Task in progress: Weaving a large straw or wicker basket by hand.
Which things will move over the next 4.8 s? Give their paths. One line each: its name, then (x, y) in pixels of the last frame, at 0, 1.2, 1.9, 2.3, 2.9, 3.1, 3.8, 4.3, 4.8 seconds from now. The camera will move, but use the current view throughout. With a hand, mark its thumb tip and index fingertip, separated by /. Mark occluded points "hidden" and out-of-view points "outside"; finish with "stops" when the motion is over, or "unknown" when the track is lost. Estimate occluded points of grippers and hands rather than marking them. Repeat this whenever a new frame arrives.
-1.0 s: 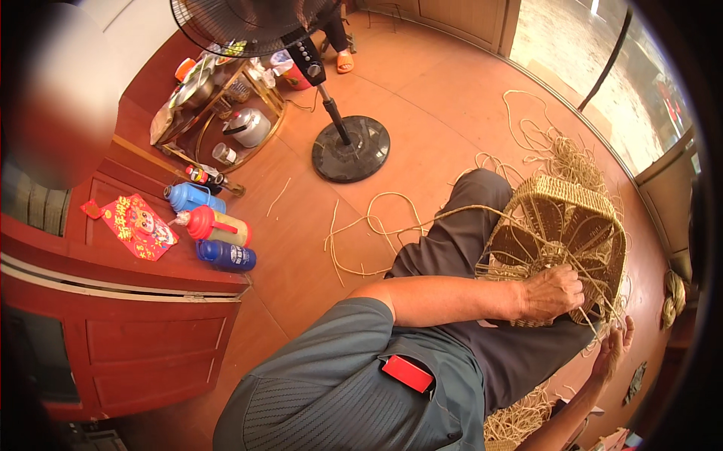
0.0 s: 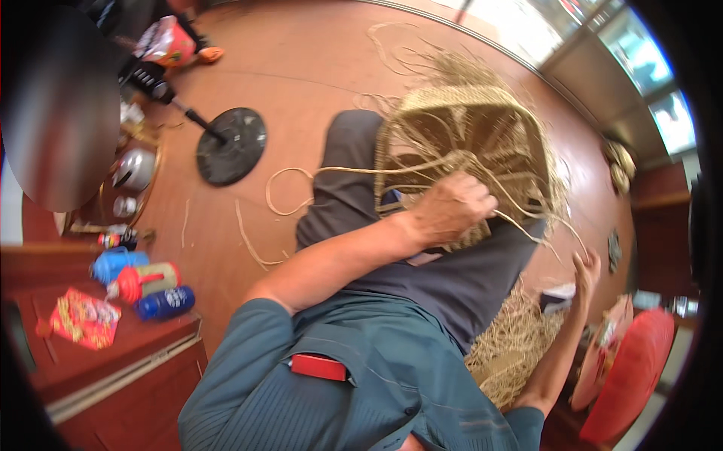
long straw weaving cord: (418, 168) (493, 246) (403, 98) (303, 123) (247, 163) (298, 168) (384, 144) (405, 145) (440, 142)
left hand: (479, 211)/(470, 207) (465, 237)/(460, 231) (299, 67)/(311, 78) (151, 94)/(160, 98) (58, 202)/(55, 197) (134, 179)/(136, 188) (366, 159)/(366, 157) (417, 174)/(416, 170) (441, 158)/(451, 152)
right hand: (569, 242)/(578, 235) (596, 346)/(592, 348) (502, 179)/(506, 169) (453, 156)/(464, 150) (445, 148)/(456, 143) (449, 143)/(459, 138) (447, 147)/(468, 106) (453, 148)/(470, 137) (477, 165)/(478, 157)

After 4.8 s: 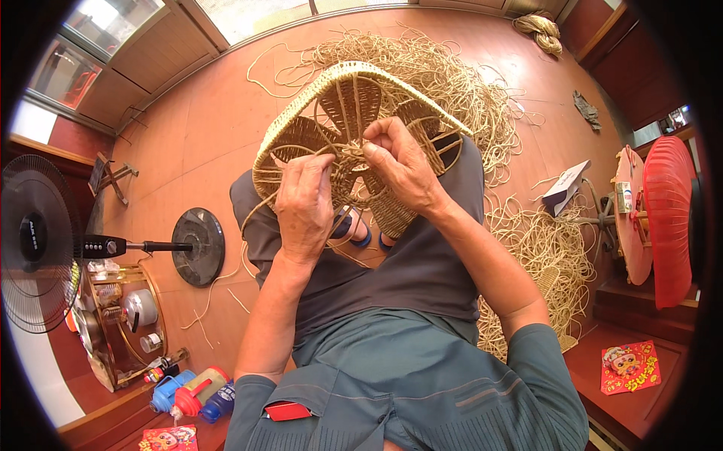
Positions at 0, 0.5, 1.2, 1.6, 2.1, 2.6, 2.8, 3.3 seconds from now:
long straw weaving cord: (316, 154) (356, 142) (392, 94) (399, 62) (392, 158) (368, 182) (325, 181) (446, 136)
left hand: (326, 168)/(330, 156) (344, 162)/(344, 150) (353, 152)/(357, 144) (358, 139)/(353, 135) (360, 149)/(359, 140) (355, 154)/(357, 143) stops
right hand: (366, 147)/(366, 138) (380, 134)/(381, 126) (487, 60)/(496, 58) (459, 85)/(472, 66) (381, 133)/(378, 88) (375, 133)/(374, 87) (376, 144)/(376, 98) (551, 141)/(553, 125)

